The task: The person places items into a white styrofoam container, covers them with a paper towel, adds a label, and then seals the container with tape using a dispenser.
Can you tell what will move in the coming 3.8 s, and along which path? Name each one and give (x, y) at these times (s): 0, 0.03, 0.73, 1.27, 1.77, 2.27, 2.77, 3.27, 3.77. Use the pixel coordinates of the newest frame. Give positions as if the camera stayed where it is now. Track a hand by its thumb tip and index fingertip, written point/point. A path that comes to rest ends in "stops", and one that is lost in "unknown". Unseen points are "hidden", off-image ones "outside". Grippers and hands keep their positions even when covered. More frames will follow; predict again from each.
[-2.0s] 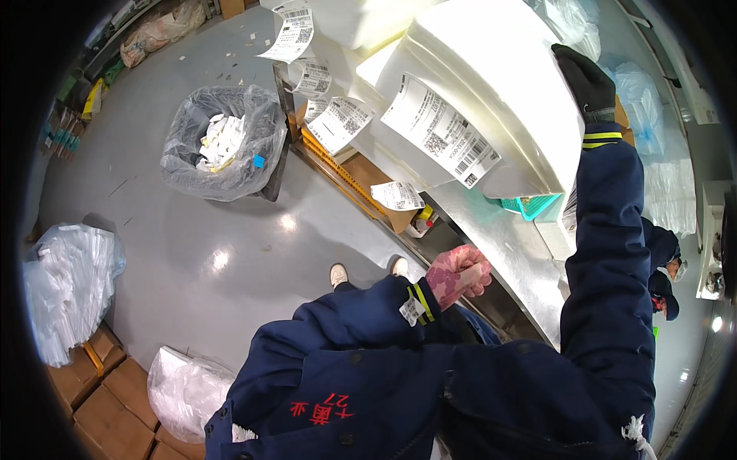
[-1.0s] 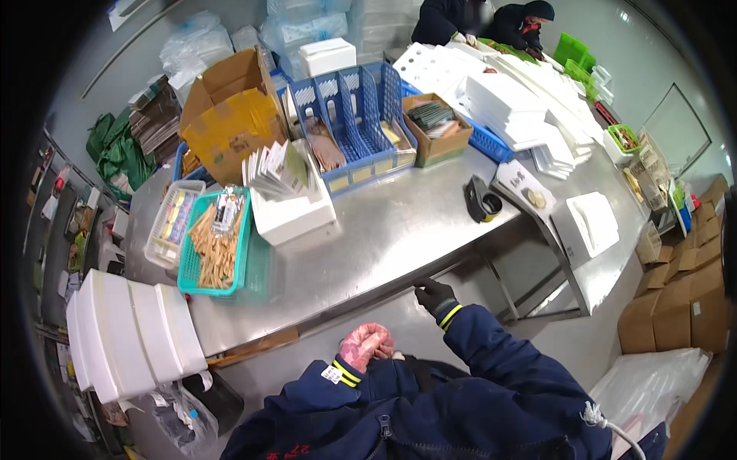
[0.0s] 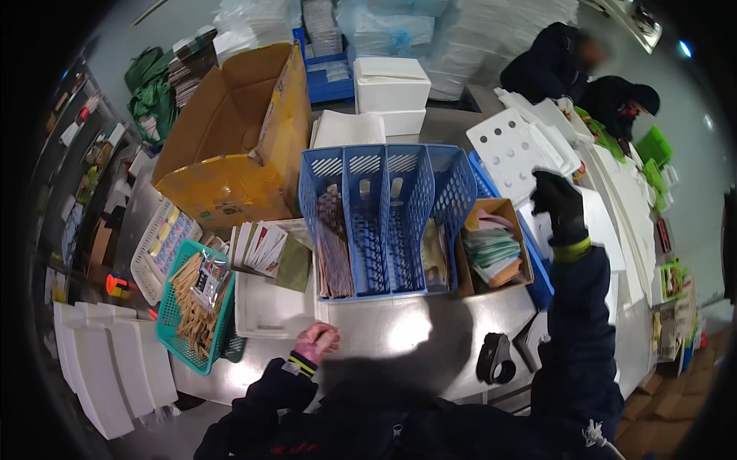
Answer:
white styrofoam box of mushrooms: (348, 133) (348, 133) (348, 133) (330, 146) (329, 129) (368, 101) (493, 85) (533, 266) (333, 419)
white paper towel: (349, 128) (349, 128) (349, 128) (331, 137) (329, 122) (375, 86) (528, 57) (600, 244) (367, 420)
left hand: (335, 339)/(339, 341) (330, 335)/(333, 338) (367, 369)/(370, 372) (369, 361)/(374, 366) (367, 357)/(371, 360) (367, 361)/(372, 367) (364, 347)/(366, 356) (433, 364)/(439, 331) (381, 449)/(389, 432)
right hand: (531, 188)/(523, 181) (521, 160)/(512, 155) (378, 154)/(380, 163) (376, 156)/(384, 161) (377, 140)/(384, 146) (432, 81)/(432, 81) (549, 79)/(546, 75) (614, 222)/(610, 194) (404, 356)/(378, 335)

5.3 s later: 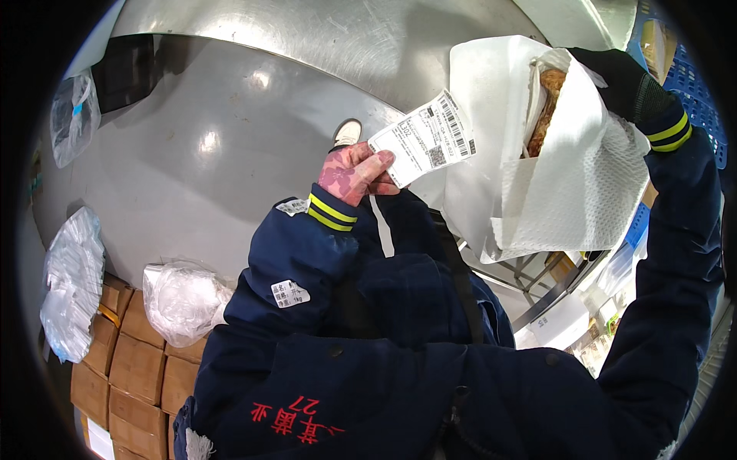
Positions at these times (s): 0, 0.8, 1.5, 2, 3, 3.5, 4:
white styrofoam box of mushrooms: (512, 149) (515, 144) (541, 153) (599, 180) stops
white paper towel: (576, 172) (568, 171) (544, 157) (635, 207) (594, 167) (639, 224) (595, 183)
white shipping label: (423, 140) (422, 142) (518, 255) stops
left hand: (388, 152)/(398, 157) (384, 161)/(391, 161) (480, 68)/(491, 55) (616, 268)/(620, 204) (656, 172)/(645, 98) (652, 234)/(659, 204) (589, 177)/(619, 145)
right hand: (578, 90)/(554, 56) (574, 90)/(549, 55) (565, 217)/(548, 200) (606, 240)/(612, 209) (636, 223)/(635, 211) (651, 265)/(656, 215) (581, 192)/(565, 166)

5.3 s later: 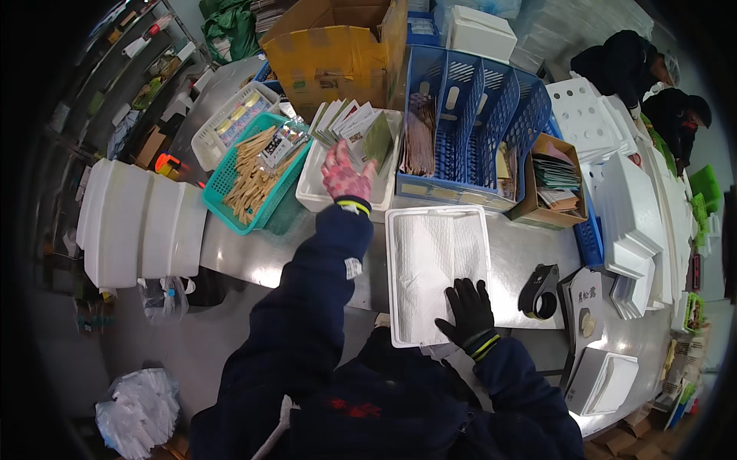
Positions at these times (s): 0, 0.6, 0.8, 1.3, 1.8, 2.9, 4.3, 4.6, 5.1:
green leaf-pattern booklet: (375, 140) (377, 148) (355, 148) (442, 279) (454, 267) (451, 276) (451, 283) stops
left hand: (374, 162)/(343, 141) (371, 153)/(367, 147) (355, 159)/(357, 150) (417, 248)/(419, 237) (436, 298)/(449, 274) (428, 306)/(422, 268) (411, 302)/(412, 278) (381, 309)/(374, 285) (409, 291)/(394, 264)

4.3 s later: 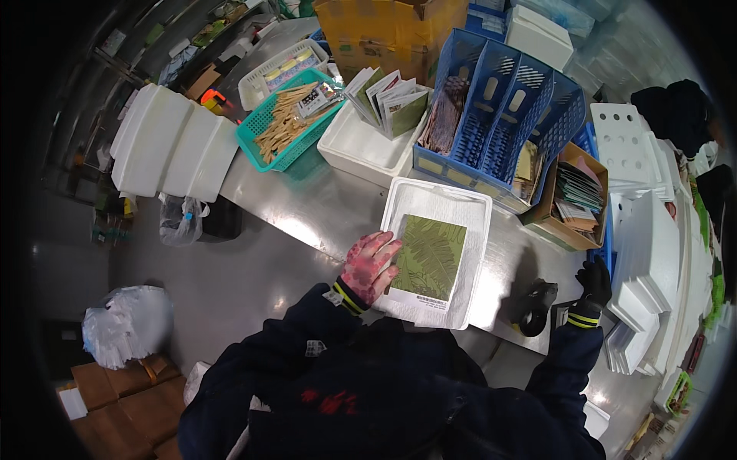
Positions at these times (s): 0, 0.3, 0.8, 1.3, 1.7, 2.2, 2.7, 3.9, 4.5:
perforated white foam sheet: (622, 140) (622, 140) (608, 130) (605, 120) (581, 161) (450, 247) (376, 282) (203, 359) (148, 302)
perforated white foam piece: hidden hidden hidden hidden hidden (538, 262) (616, 199) hidden hidden
left hand: (390, 269)/(396, 245) (357, 266)/(355, 240) (383, 251)/(375, 221) (393, 251)/(395, 221) (469, 189)/(420, 125) (436, 283)/(424, 236) (338, 298)/(337, 301) (205, 355)/(207, 344) (151, 307)/(153, 301)
right hand: (595, 264)/(596, 255) (627, 213)/(627, 208) (602, 157)/(604, 153) (609, 149)/(612, 146) (648, 204)/(643, 175) (510, 302)/(542, 272) (600, 228)/(614, 212) (207, 264)/(211, 272) (148, 273)/(151, 267)

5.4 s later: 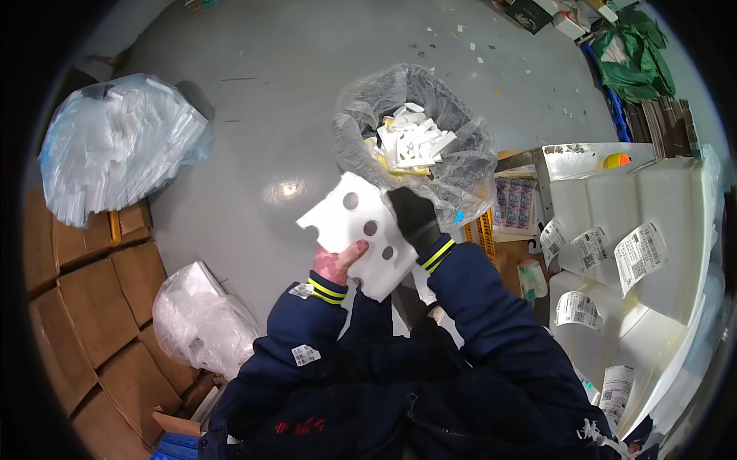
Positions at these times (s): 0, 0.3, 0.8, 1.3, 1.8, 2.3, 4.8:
perforated white foam sheet: (363, 232) (348, 174) (333, 161) (465, 326) outside (550, 449) hidden
left hand: (362, 241)/(352, 217) (357, 192)/(350, 179) (340, 163)/(346, 165) (441, 343)/(464, 347) (515, 454)/(511, 447) (542, 459)/(549, 459) (572, 439)/(579, 424)
right hand: (394, 195)/(401, 193) (420, 153)/(425, 139) (397, 147)/(394, 144) (474, 341)/(486, 328) outside (538, 452)/(540, 451) outside

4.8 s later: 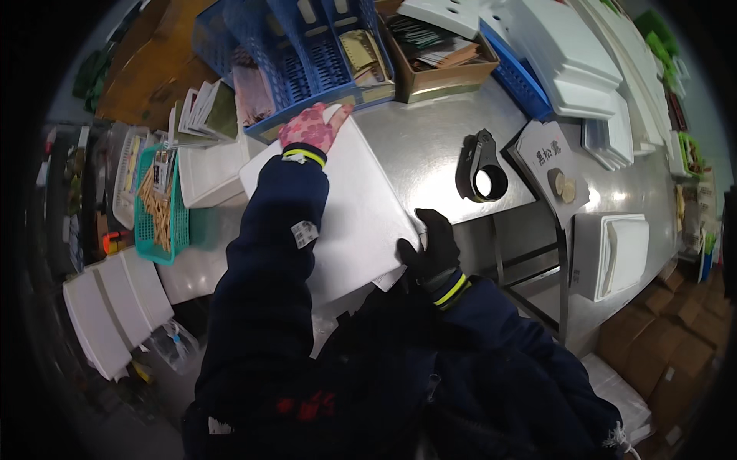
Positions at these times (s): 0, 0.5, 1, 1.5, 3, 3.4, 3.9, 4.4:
white styrofoam box of mushrooms: (340, 219) (340, 219) (340, 219) (340, 219) (340, 219) (340, 219) (319, 224) (363, 214)
white styrofoam lid: (336, 209) (337, 204) (343, 213) (343, 213) (343, 213) (343, 213) (315, 216) (356, 205)
black tape dispenser: (481, 168) (481, 168) (489, 169) (408, 145) (457, 279) (425, 305) (411, 306) (419, 158)
left hand: (361, 108)/(331, 103) (346, 97)/(331, 112) (349, 104)/(335, 117) (343, 112)/(334, 120) (386, 225)/(381, 194) (388, 223)/(386, 193) (327, 113)/(319, 105) (403, 187)/(387, 156)
right hand: (408, 240)/(425, 214) (399, 228)/(411, 205) (461, 192)/(478, 185) (438, 140)/(427, 140) (468, 275)/(459, 259) (428, 308)/(430, 296) (424, 299)/(411, 288) (442, 159)/(444, 144)

